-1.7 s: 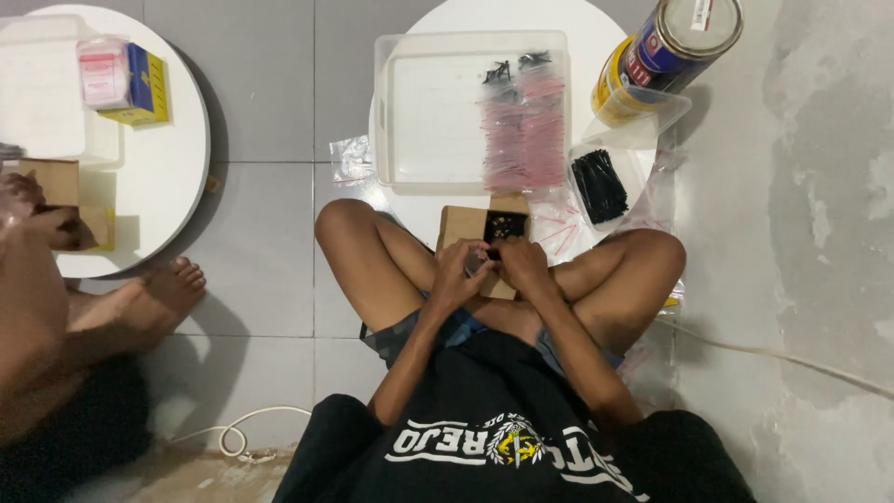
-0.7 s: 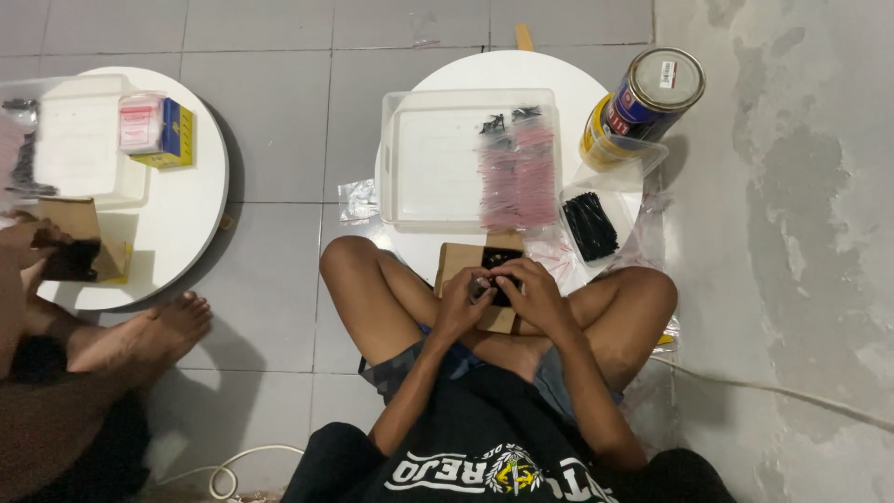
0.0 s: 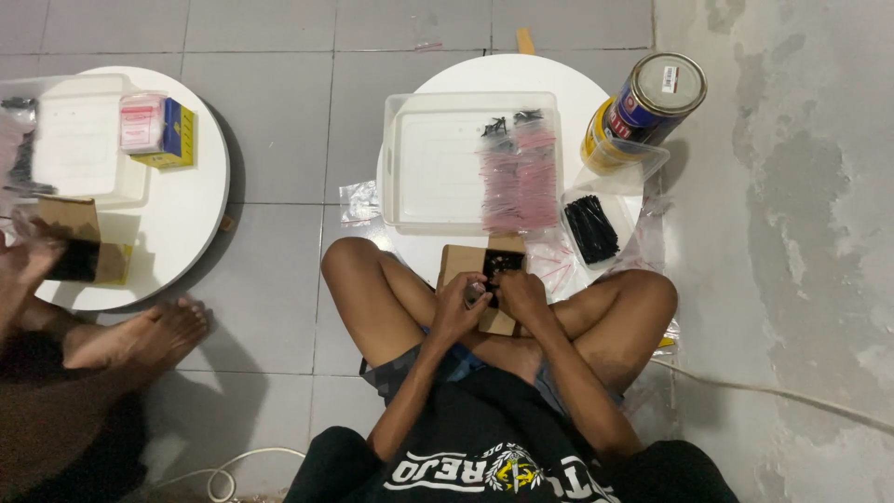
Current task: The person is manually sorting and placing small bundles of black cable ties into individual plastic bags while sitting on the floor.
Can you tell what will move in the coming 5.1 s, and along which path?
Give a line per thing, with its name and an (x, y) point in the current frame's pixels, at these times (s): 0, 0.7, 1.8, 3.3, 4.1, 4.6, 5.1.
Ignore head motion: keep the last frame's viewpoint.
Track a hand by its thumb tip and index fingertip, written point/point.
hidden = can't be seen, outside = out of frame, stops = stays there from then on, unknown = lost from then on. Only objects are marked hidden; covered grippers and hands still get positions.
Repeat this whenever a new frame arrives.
small clear zip bag with red seal: (475, 293) (481, 293) (475, 286) (477, 291) (478, 285) (491, 281) (488, 286)
left hand: (490, 296)/(484, 280) (504, 297)/(498, 279) (489, 292)/(483, 275) (490, 295)/(485, 279) (491, 288)/(487, 272) (500, 286)/(504, 264) (478, 272)/(481, 270)

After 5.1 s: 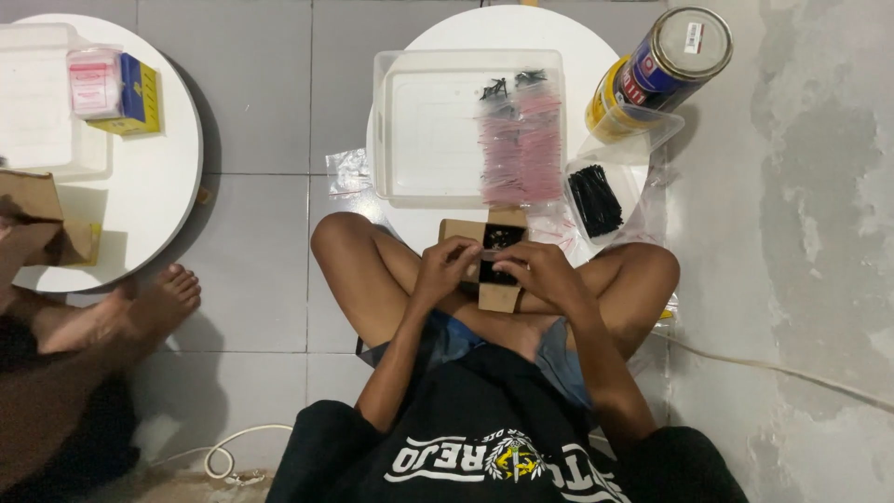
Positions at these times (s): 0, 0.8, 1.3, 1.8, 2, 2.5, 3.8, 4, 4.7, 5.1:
small clear zip bag with red seal: (486, 261) (474, 245) (496, 122) (528, 74) (531, 89) stops
small clear zip bag with red seal: hidden hidden hidden hidden hidden (556, 256) (587, 264) (601, 284) (570, 236) (576, 274)
left hand: (476, 250)/(479, 248) (469, 234)/(461, 226) (384, 221)/(383, 222) (374, 230)/(373, 225) (386, 233)/(382, 232) (466, 270)/(465, 255) (480, 338)/(483, 326) (363, 458)/(357, 458) (337, 469)/(339, 460) (325, 401)/(325, 401)
right hand: (501, 268)/(498, 262) (476, 242)/(474, 233) (497, 110)/(498, 104) (547, 92)/(547, 80) (546, 157)/(541, 152) (546, 267)/(564, 251) (597, 280)/(595, 276) (606, 299)/(603, 295) (584, 264)/(573, 260) (592, 294)/(580, 293)

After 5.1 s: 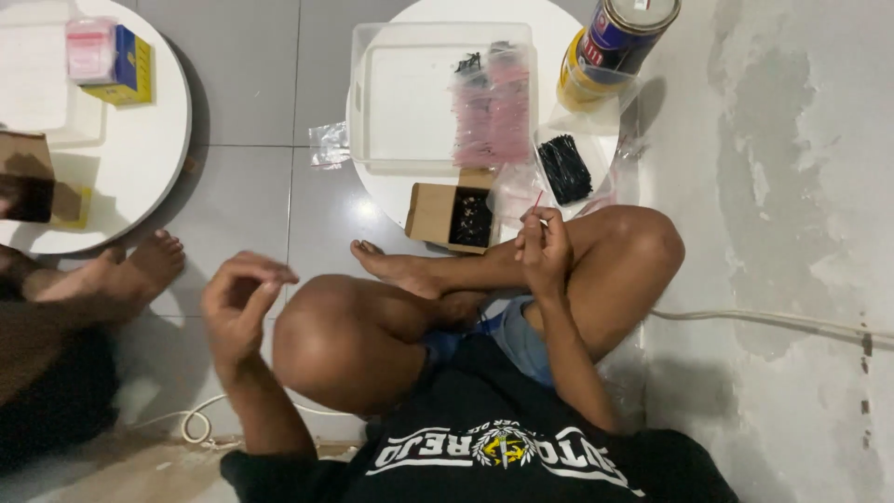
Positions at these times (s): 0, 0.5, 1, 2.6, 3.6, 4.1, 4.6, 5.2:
small clear zip bag with red seal: (520, 198) (543, 320) (603, 272) (461, 182) (437, 182) (443, 198) (441, 188) (444, 208)
left hand: (274, 278)/(275, 280) (373, 288)/(370, 287) (391, 267)/(387, 262) (398, 203)/(413, 181) (426, 183)/(426, 151) (459, 208)/(451, 174) (452, 195)/(445, 171) (448, 195)/(444, 165)
right hand: (533, 216)/(524, 218) (575, 326)/(579, 314) (382, 233)/(398, 255) (492, 198)/(499, 194) (441, 187)/(459, 188) (447, 204)/(451, 199) (455, 186)/(451, 193) (447, 184)/(467, 195)

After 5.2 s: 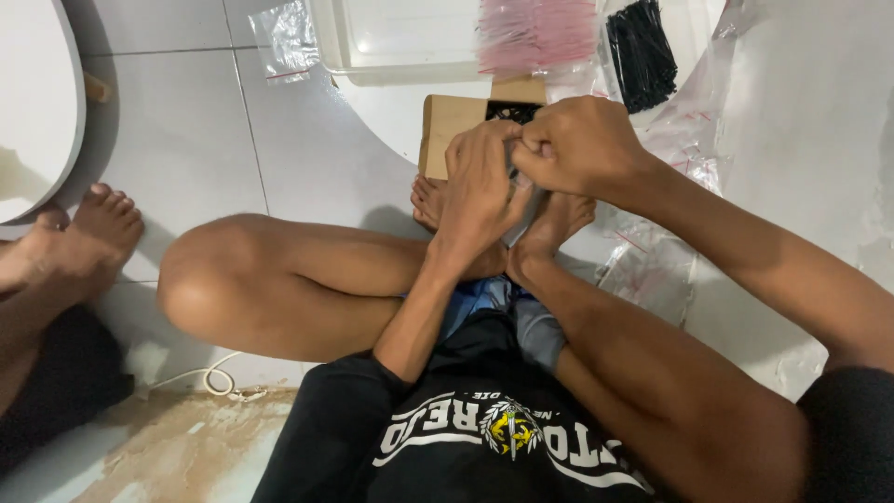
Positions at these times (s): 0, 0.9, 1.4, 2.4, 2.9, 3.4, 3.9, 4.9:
small clear zip bag with red seal: (520, 189) (492, 164) (495, 172) (493, 177) (499, 180) (512, 173) (498, 165) (496, 174)
left hand: (525, 167)/(521, 123) (521, 157)/(503, 136) (517, 164)/(505, 147) (514, 166)/(504, 153) (521, 171)/(513, 156) (532, 168)/(517, 153) (521, 158)/(509, 141) (519, 161)/(506, 145)
right hand: (518, 144)/(555, 161) (514, 165)/(529, 164) (530, 133)/(525, 122) (524, 138)/(522, 135) (533, 145)/(530, 147) (524, 152)/(513, 141) (531, 143)/(532, 136) (509, 175)/(508, 159)

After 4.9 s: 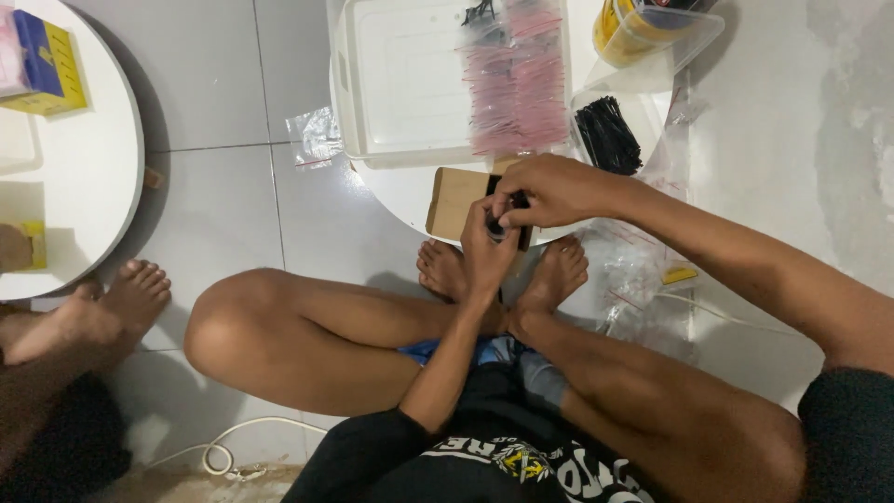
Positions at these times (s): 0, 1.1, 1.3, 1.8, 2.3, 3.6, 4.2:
right hand: (508, 222)/(506, 210) (521, 210)/(524, 207) (521, 191)/(524, 191) (525, 206)/(521, 205) (521, 206)/(521, 204) (511, 190)/(521, 193) (516, 216)/(523, 216)

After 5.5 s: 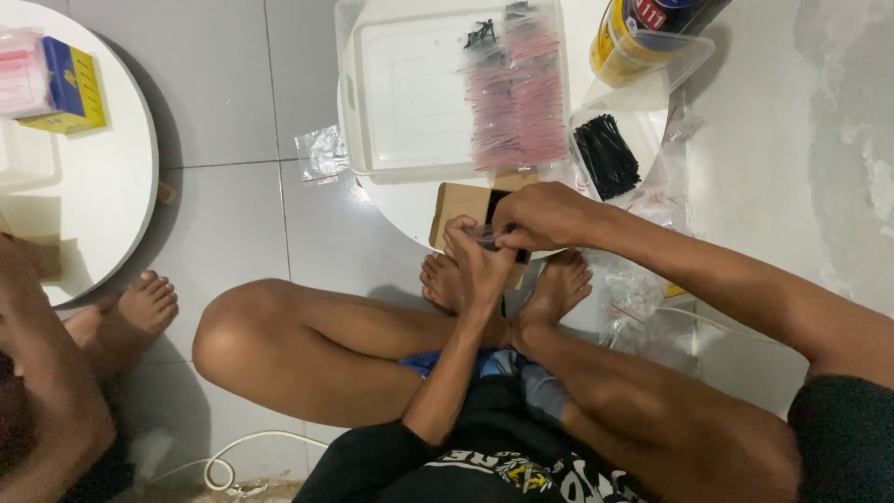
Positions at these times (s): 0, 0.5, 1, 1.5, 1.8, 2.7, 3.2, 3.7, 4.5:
small clear zip bag with red seal: (486, 238) (503, 204) (476, 104) (471, 22) (467, 24) (486, 30) (518, 39) (526, 62) (526, 62)
open cardboard box of small black parts: (499, 221) (499, 221) (493, 219) (493, 220) (491, 219) (508, 227) (508, 227) (507, 230) (517, 231)
left hand: (503, 240)/(474, 220) (485, 218)/(487, 210) (460, 229)/(443, 213) (477, 229)/(446, 208) (477, 226)/(446, 206) (456, 221)/(420, 207) (447, 221)/(417, 205) (507, 230)/(504, 212) (496, 238)/(499, 215)
right hand: (502, 243)/(508, 235) (516, 208)/(496, 185) (483, 107)/(483, 103) (473, 0)/(476, 0) (487, 50)/(490, 43) (475, 27)/(485, 10) (522, 20)/(541, 21) (591, 137)/(584, 128) (587, 208)/(591, 202)

